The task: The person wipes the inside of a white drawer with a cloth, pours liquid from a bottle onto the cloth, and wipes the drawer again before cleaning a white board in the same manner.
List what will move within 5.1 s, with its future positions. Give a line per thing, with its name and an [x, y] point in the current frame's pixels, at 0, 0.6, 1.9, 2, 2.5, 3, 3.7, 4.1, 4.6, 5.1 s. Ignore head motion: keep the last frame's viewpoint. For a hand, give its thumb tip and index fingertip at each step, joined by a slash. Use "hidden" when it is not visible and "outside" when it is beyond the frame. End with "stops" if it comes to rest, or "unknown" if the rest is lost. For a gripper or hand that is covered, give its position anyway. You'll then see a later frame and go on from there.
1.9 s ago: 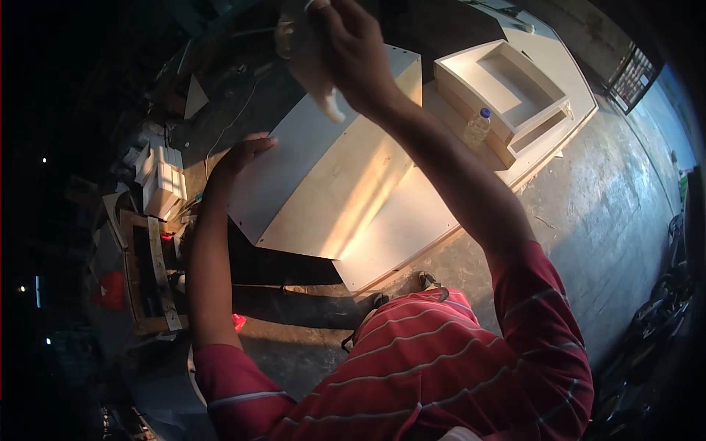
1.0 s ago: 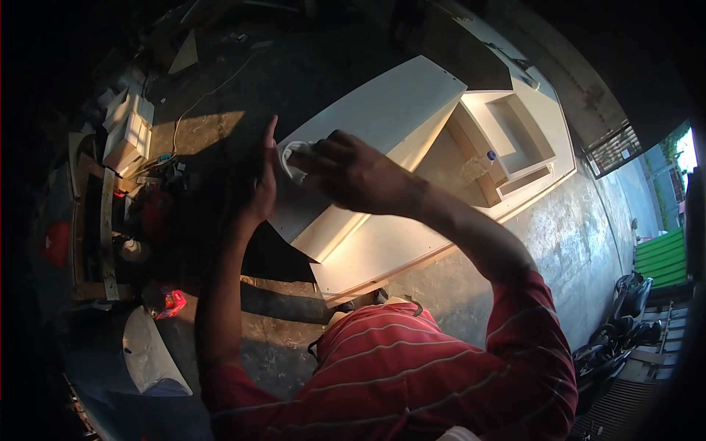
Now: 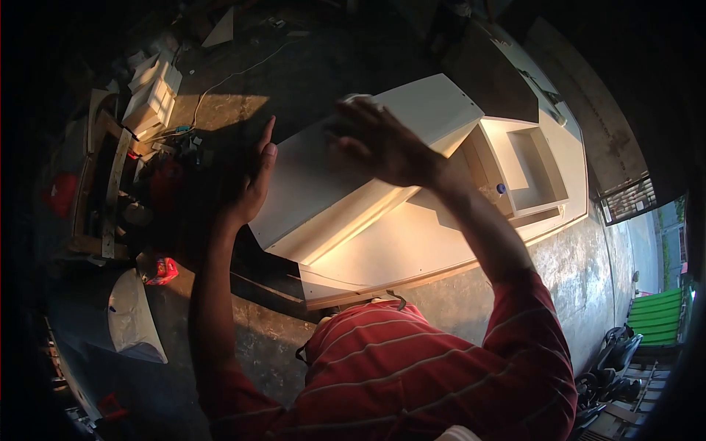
white cloth: [351, 123] [378, 109] [423, 90] [359, 114] [424, 87] [286, 177] [326, 156] [391, 109] [332, 151] [299, 180]
white drawer with plywood bottom: [351, 176] [354, 174] [364, 169] [365, 175] [356, 172] [347, 164] [333, 191] [325, 186] [337, 191] [338, 196]
left hand: [272, 144]/[271, 119] [267, 142]/[258, 114] [266, 144]/[266, 114] [271, 149]/[268, 120] [271, 145]/[264, 113] [199, 171]/[206, 130] [236, 164]/[244, 145] [248, 154]/[254, 134] [257, 159]/[262, 146] [257, 160]/[260, 149]
right hand: [348, 146]/[338, 125] [380, 142]/[372, 125] [411, 110]/[406, 92] [352, 154]/[342, 129] [417, 97]/[409, 79] [305, 205]/[287, 171] [329, 109]/[330, 103] [395, 120]/[378, 95] [344, 169]/[327, 138] [323, 155]/[306, 136]

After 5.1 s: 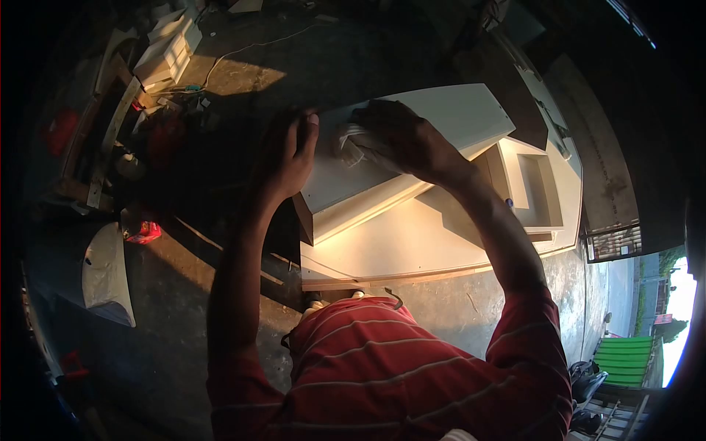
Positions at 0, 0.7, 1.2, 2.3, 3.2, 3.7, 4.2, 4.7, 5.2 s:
white cloth: [355, 146] [331, 175] [318, 131] [353, 137] [468, 91] [487, 95] [413, 99] [441, 87] [266, 178]
white drawer with plywood bottom: [386, 171] [401, 150] [360, 172] [377, 173] [382, 160] [385, 160] [386, 158] stops
left hand: [313, 115]/[313, 107] [301, 110]/[312, 96] [284, 140]/[280, 117] [290, 142]/[288, 117] [276, 154]/[262, 133] [276, 155]/[262, 133] unknown
right hand: [386, 127]/[374, 104] [348, 191]/[337, 170] [336, 151]/[315, 133] [369, 150]/[366, 133] [460, 101]/[461, 77] [482, 111]/[478, 91] [411, 112]/[409, 89] [442, 99]/[433, 71] [290, 198]/[268, 177]

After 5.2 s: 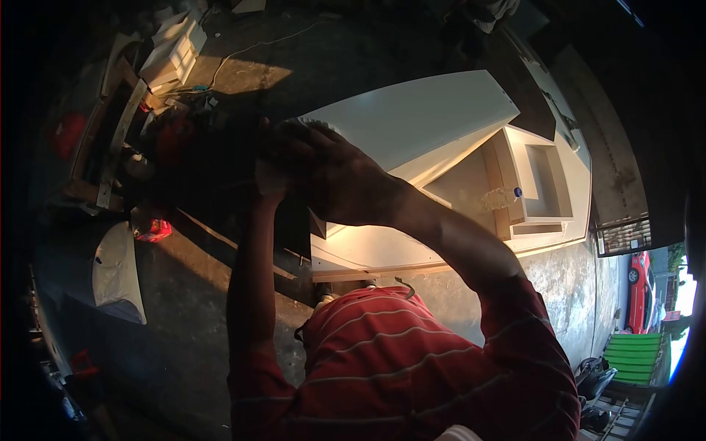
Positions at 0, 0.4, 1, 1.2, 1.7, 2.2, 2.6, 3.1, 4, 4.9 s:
white cloth: [276, 163] [336, 179] [534, 70] [432, 103] [562, 100] [469, 81] [459, 70] [449, 81] [382, 108] [490, 78]
white drawer with plywood bottom: [395, 141] [402, 130] [396, 146] [391, 150] [404, 141] [399, 149] [393, 148] [380, 147] [387, 155] [389, 145]
left hand: [292, 147]/[268, 120] [292, 144]/[277, 121] [285, 143]/[273, 123] [278, 137]/[281, 125] [265, 124]/[294, 126] [267, 122]/[295, 120] [266, 125]/[294, 128] [273, 139]/[268, 128] [269, 132]/[278, 130] [269, 133]/[268, 125]
right hand: [299, 182]/[278, 162] [364, 176]/[344, 145] [521, 72]/[534, 66] [459, 105]/[459, 78] [565, 98]/[563, 96] [483, 98]/[481, 80] [469, 84]/[467, 65] [456, 70]/[441, 67] [414, 131]/[404, 113] [487, 88]/[481, 71]

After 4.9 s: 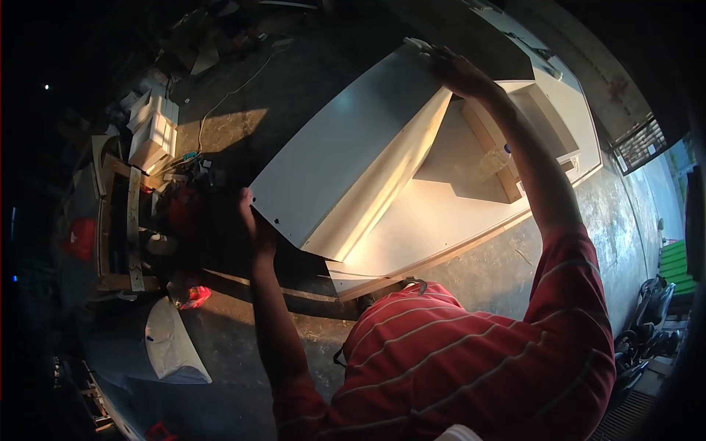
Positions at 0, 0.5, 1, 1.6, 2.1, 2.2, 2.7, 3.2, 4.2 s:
white cloth: [421, 51] [448, 65] [438, 63] [252, 184] [375, 78] [313, 146] [370, 100] [329, 90] [337, 77]
white drawer with plywood bottom: [353, 160] [362, 156] [354, 160] [346, 179] [343, 175] [338, 176] [335, 182] [340, 177] [340, 174]
left hand: [240, 195]/[242, 184] [241, 192]/[254, 182] [262, 195]/[255, 181] [248, 189]/[260, 173] [273, 193]/[244, 180] [258, 189]/[244, 177] [253, 195]/[254, 178] [262, 193]/[254, 176] [274, 200]/[246, 183]
right hand: [421, 63]/[411, 48] [447, 78]/[451, 77] [434, 65]/[441, 66] [269, 191]/[254, 178] [377, 89]/[372, 86] [338, 148]/[325, 132] [371, 111]/[370, 106] [355, 103]/[336, 91] [360, 101]/[342, 89]

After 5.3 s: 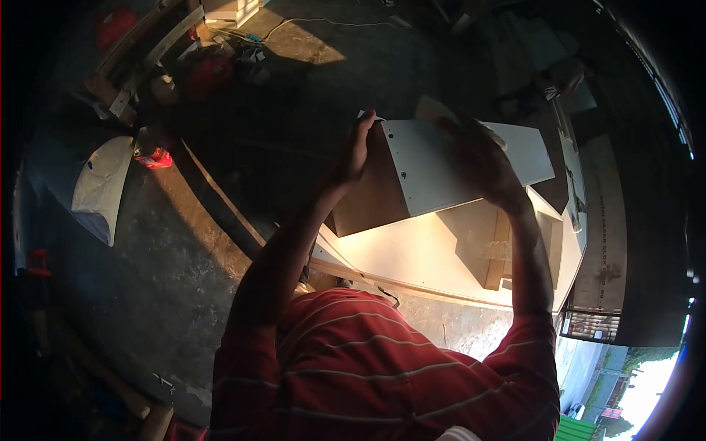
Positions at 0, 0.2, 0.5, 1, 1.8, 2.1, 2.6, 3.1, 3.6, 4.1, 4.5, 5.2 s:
white cloth: [441, 117] [457, 119] [437, 115] [458, 126] [540, 144] [549, 162] [533, 187] [565, 168] [533, 169] [523, 270] [494, 279] [489, 218]
white drawer with plywood bottom: [430, 174] [429, 180] [431, 175] [437, 174] [443, 171] [446, 170] [441, 170] [443, 174] [437, 170] [471, 175] [461, 176] [480, 171]
left hand: [374, 116]/[382, 113] [374, 133]/[371, 104] [359, 130]/[356, 107] [358, 112]/[377, 113] [355, 135]/[338, 104] [364, 140]/[347, 105] [354, 139]/[343, 109] [345, 135]/[334, 108] [328, 112]/[345, 114] [482, 123]/[449, 119] [515, 120]/[484, 112] unknown
right hand: [463, 144]/[452, 118] [414, 146]/[401, 120] [454, 156]/[448, 128] [419, 153]/[407, 119] [535, 147]/[537, 125] [548, 145]/[544, 137] [540, 183]/[539, 183] [571, 171]/[581, 159] [523, 192]/[524, 190] [541, 270]/[530, 271] [508, 277]/[496, 280] [515, 217]/[498, 205]

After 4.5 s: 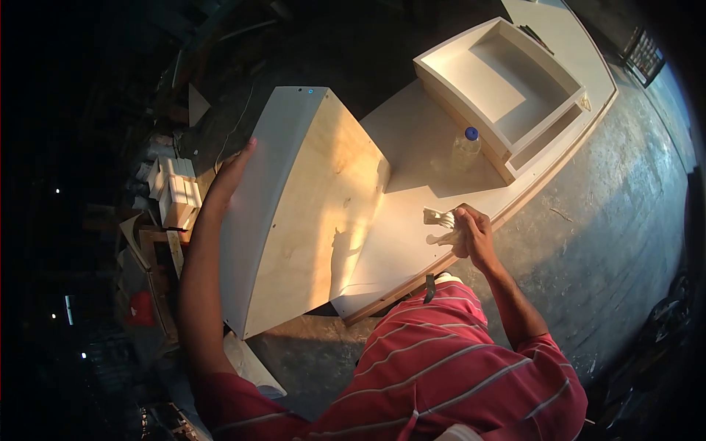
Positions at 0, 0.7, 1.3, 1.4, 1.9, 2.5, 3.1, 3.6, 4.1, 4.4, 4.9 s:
white cloth: [443, 227] [401, 158] [363, 138] [359, 139] [360, 162] [368, 175] [370, 180] [374, 173] [372, 170] [376, 167] [387, 214]
white drawer with plywood bottom: [300, 212] [283, 212] [263, 212] [268, 218] [287, 226] [304, 229] [308, 232] [304, 229] [308, 215] [308, 213] [275, 265]
right hand: [460, 206]/[454, 221] [416, 125]/[401, 130] [354, 90]/[349, 76] [346, 98]/[347, 85] [343, 121]/[345, 100] [350, 138]/[353, 116] [352, 147]/[355, 123] [363, 138]/[365, 117] [364, 139]/[366, 119] [377, 140]/[379, 123] [392, 173]/[370, 184]

